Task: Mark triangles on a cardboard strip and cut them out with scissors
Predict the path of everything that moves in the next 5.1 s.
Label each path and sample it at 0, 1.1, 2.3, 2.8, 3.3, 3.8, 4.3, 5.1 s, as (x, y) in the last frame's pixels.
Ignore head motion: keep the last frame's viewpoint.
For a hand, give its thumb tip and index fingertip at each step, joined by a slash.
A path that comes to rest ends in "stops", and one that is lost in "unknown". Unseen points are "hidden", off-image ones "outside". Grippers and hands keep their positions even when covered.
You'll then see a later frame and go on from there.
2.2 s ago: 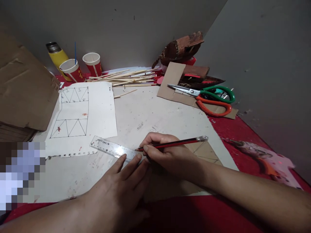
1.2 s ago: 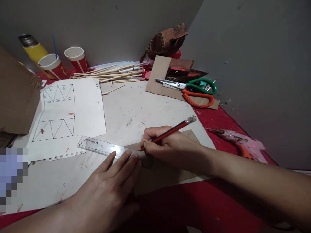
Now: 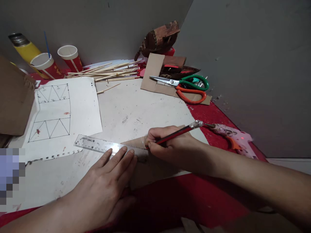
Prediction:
clear plastic ruler: (112, 148) (110, 150) (117, 135) (97, 140) (149, 161) (142, 160) (155, 161) (157, 158)
red and black pencil: (175, 135) (196, 142) (206, 158) (188, 176) (233, 161) (193, 124) (195, 129) (192, 128)
marked cardboard strip: (156, 163) (156, 163) (170, 152) (162, 165) (164, 171) (157, 163) (157, 165) (153, 163)
left hand: (133, 193)/(138, 161) (131, 194)/(136, 165) (108, 143)/(113, 133) (109, 127)/(109, 130) (166, 153)/(147, 133) (154, 143)/(134, 121) (163, 146)/(137, 118) (132, 143)/(137, 119)
right hand: (153, 146)/(154, 151) (171, 132)/(161, 126) (184, 155)/(190, 131) (174, 169)/(175, 146) (211, 130)/(187, 131) (179, 114)/(171, 110) (180, 119)/(173, 115) (177, 121)/(168, 114)

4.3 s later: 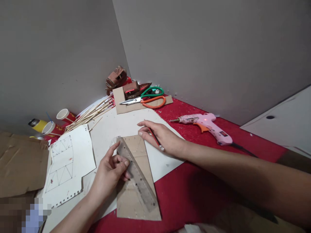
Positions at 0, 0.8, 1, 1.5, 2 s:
clear plastic ruler: (135, 173) (139, 169) (140, 164) stops
red and black pencil: (155, 136) (152, 136) (150, 139) (150, 145) (182, 169)
marked cardboard strip: (136, 176) (139, 175) (141, 174) (149, 178) (152, 178)
left hand: (133, 159)/(120, 142) (120, 164)/(117, 144) (118, 172)/(115, 152) (118, 192)/(118, 174) (138, 205)/(131, 172)
right hand: (140, 133)/(137, 132) (138, 136)/(134, 132) (135, 139)/(129, 132) (133, 146)/(125, 139) (168, 170)/(153, 160)

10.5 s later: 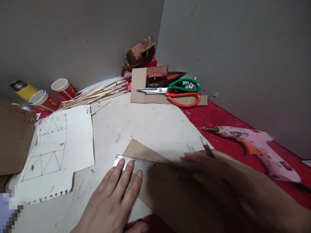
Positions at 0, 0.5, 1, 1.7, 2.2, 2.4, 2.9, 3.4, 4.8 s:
clear plastic ruler: (153, 170) (150, 169) (146, 169) (145, 168) (145, 167) (148, 168) (156, 170) (155, 179) (152, 178)
red and black pencil: hidden (163, 142) (155, 144) (150, 139) (165, 139) (175, 141) (208, 137) (199, 164) (198, 181)
left hand: (143, 218)/(142, 174) (145, 225)/(141, 176) (146, 224)/(143, 173) (147, 223)/(143, 174) (145, 222)/(142, 176) (144, 221)/(142, 176) (143, 220)/(141, 176) (136, 214)/(141, 181) (137, 212)/(138, 178)

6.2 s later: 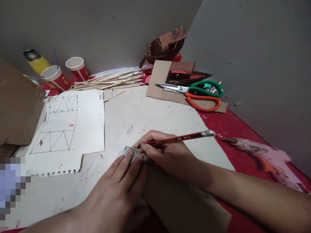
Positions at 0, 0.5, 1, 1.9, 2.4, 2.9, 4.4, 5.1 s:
clear plastic ruler: (145, 159) (165, 169) (166, 171) (156, 168) (157, 169) (156, 168) (163, 182) (108, 168)
red and black pencil: (175, 140) (205, 127) (201, 132) (170, 140) (165, 139) (176, 141) (206, 179) outside
marked cardboard strip: (179, 192) (179, 192) (179, 192) (179, 192) (179, 192) (179, 192) (170, 191) (161, 210)
left hand: (147, 205)/(150, 166) (148, 204)/(148, 168) (144, 202)/(147, 166) (142, 203)/(145, 166) (142, 203)/(145, 166) (144, 204)/(146, 166) (129, 188)/(136, 164) (84, 204)/(91, 169)
right hand: (143, 147)/(141, 151) (160, 131)/(160, 132) (163, 135)/(160, 135) (148, 145)/(140, 147) (147, 146)/(140, 149) (156, 148)/(158, 156) (186, 162)/(176, 154) (198, 221)/(186, 202)

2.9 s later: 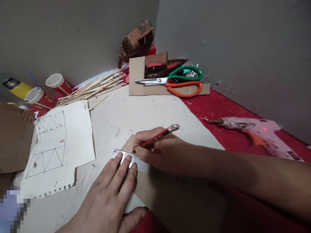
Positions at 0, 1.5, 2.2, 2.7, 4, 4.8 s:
clear plastic ruler: (148, 167) (155, 180) (97, 179) (106, 182) (125, 180) (124, 186)
red and black pencil: (156, 138) (195, 169) outside (247, 211) (164, 152) (163, 155)
marked cardboard strip: (173, 189) (164, 189) (156, 211) (139, 218) (161, 201) (161, 200)
left hand: (141, 206)/(137, 168) (123, 193)/(125, 168) (74, 220)/(83, 182) (89, 213)/(94, 188) (119, 180)/(125, 157) (123, 185)/(123, 153)
right hand: (140, 149)/(141, 157) (172, 156)/(165, 149) (192, 214)/(180, 196) (207, 183)/(184, 167) (149, 147)/(141, 133) (149, 152)/(140, 138)

